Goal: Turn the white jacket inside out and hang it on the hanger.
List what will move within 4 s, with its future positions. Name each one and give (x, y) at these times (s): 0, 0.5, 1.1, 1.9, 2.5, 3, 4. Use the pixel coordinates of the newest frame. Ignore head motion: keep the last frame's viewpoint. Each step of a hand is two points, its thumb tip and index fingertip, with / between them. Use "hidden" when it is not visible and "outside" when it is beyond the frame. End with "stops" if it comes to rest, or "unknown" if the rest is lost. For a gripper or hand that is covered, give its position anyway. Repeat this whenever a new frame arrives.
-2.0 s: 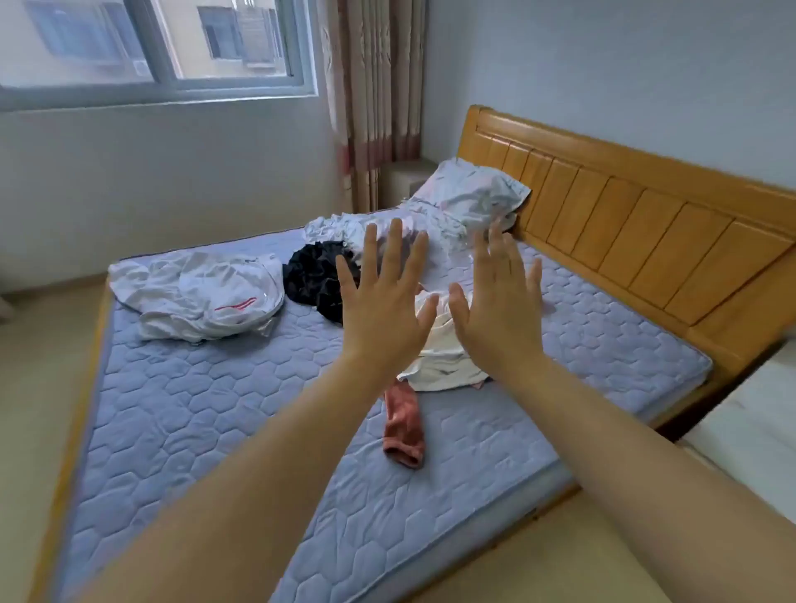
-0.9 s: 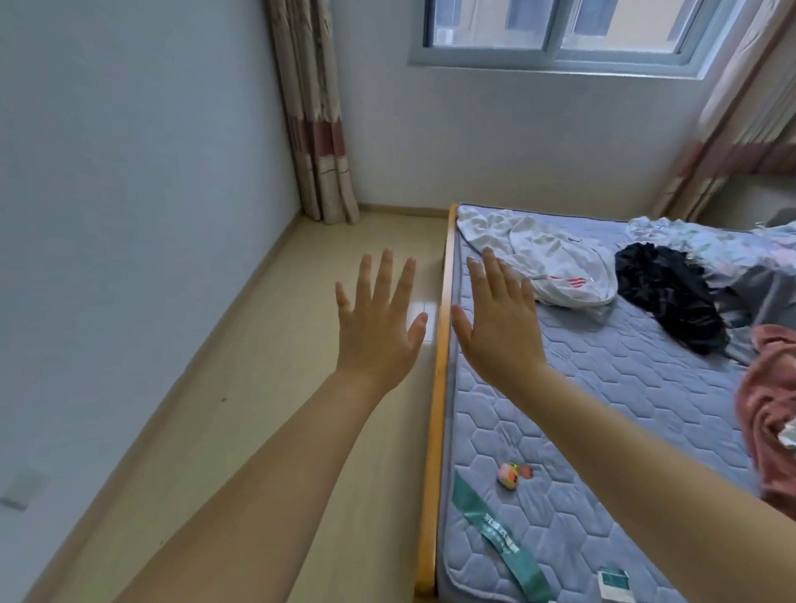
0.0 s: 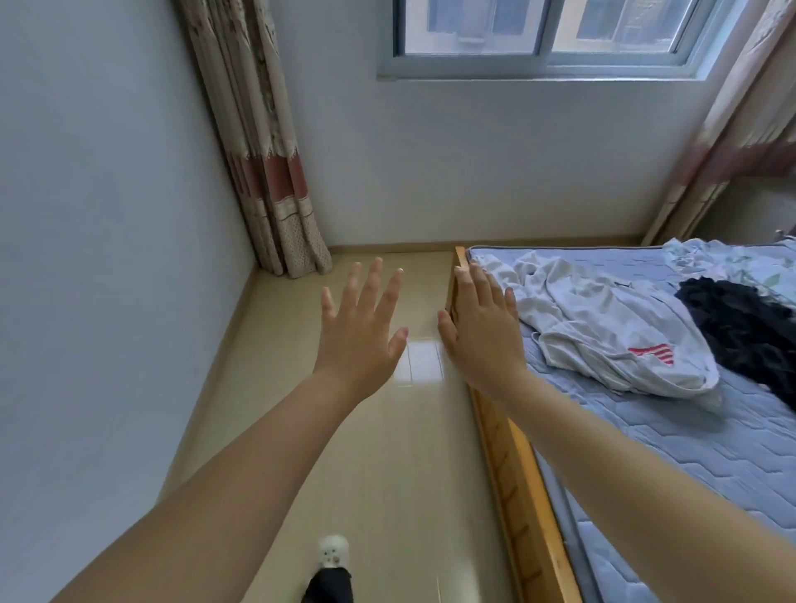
white hooded jacket with red stripes: (603, 323) (603, 323) (603, 323) (584, 318) (582, 303) (595, 326) (608, 323)
left hand: (405, 325)/(395, 265) (424, 214)/(427, 184) (527, 214)/(534, 200) (518, 307)/(548, 297) (519, 290)/(519, 292) (538, 312)/(568, 303) (565, 295)/(576, 295)
right hand: (444, 308)/(461, 271) (451, 217)/(468, 198) (541, 221)/(560, 216) (526, 320)/(556, 309) (529, 304)/(532, 304) (545, 320)/(578, 319) (582, 313)/(592, 314)

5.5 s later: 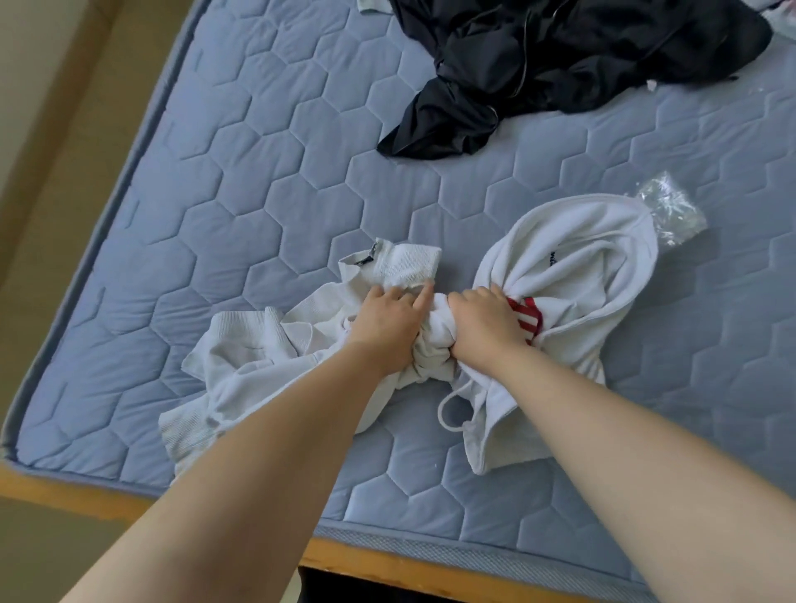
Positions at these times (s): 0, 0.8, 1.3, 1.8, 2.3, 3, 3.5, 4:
white hooded jacket with red stripes: (435, 333) outside hidden hidden hidden hidden hidden hidden
left hand: (407, 333)/(428, 275) outside unknown
right hand: (457, 329)/(452, 311) outside unknown

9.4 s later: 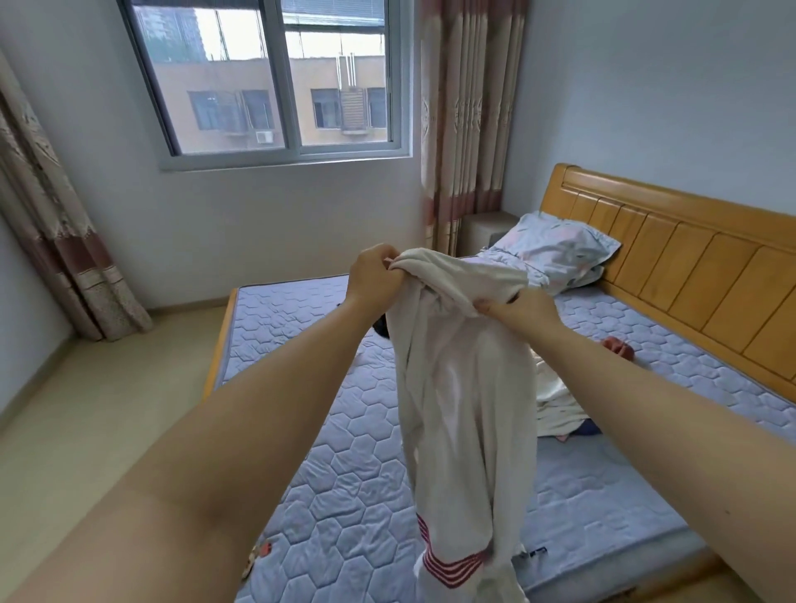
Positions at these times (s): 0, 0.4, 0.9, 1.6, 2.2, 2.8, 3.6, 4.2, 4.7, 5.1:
white hooded jacket with red stripes: (463, 416) (456, 452) (461, 455) (460, 440) (430, 361) (384, 447) (383, 481) (404, 454) (416, 438) (403, 463)
left hand: (398, 266)/(406, 266) (429, 288)/(446, 289) (378, 349)/(379, 353) (390, 312)/(401, 335) (351, 255)/(354, 253) (316, 363)/(314, 369) (318, 378)/(318, 390) (348, 369)/(350, 373) (378, 376)/(367, 369) (375, 495)/(373, 489)
right hand: (478, 303)/(498, 315) (448, 343)/(440, 308) (504, 309)/(504, 290) (494, 321)/(487, 323) (508, 203)/(509, 195) (429, 334)/(444, 336) (445, 375)/(457, 371) (436, 342)/(434, 349) (412, 367)/(415, 359) (421, 483)/(420, 486)

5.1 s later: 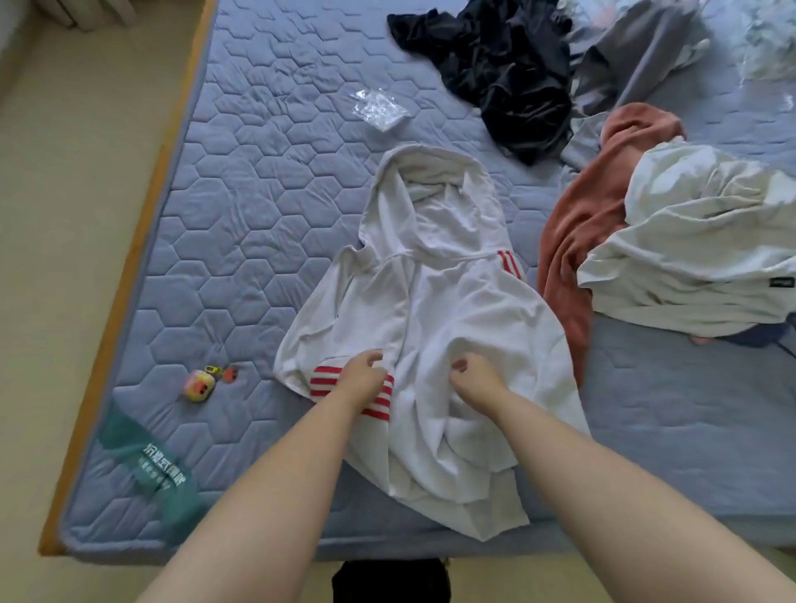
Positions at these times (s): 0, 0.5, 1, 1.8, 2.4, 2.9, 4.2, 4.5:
white hooded jacket with red stripes: (433, 336) (427, 344) (392, 341) (380, 354) (391, 355) (440, 365) (539, 366) (530, 368)
left hand: (378, 373)/(379, 356) (315, 381)/(279, 381) (232, 327)/(242, 341) (232, 372)/(196, 357) (320, 483)/(319, 485) (342, 387)/(331, 349) (535, 414)/(535, 392) (517, 401)/(505, 387)
right hand: (454, 374)/(451, 378) (354, 462)/(389, 415) (401, 409)/(408, 405) (381, 433)/(385, 437) (313, 392)/(346, 391) (494, 424)/(510, 417) (538, 347)/(578, 306) (534, 328)/(536, 328)

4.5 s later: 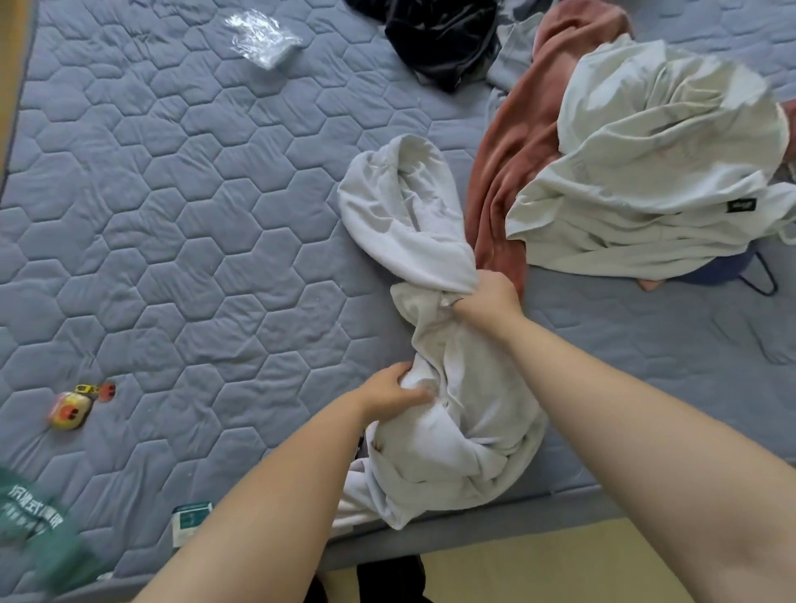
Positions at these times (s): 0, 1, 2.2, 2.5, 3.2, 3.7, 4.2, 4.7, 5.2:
white hooded jacket with red stripes: (448, 342) hidden (52, 238) (231, 259) (281, 269) (278, 280) (272, 267) (260, 269) (284, 278)

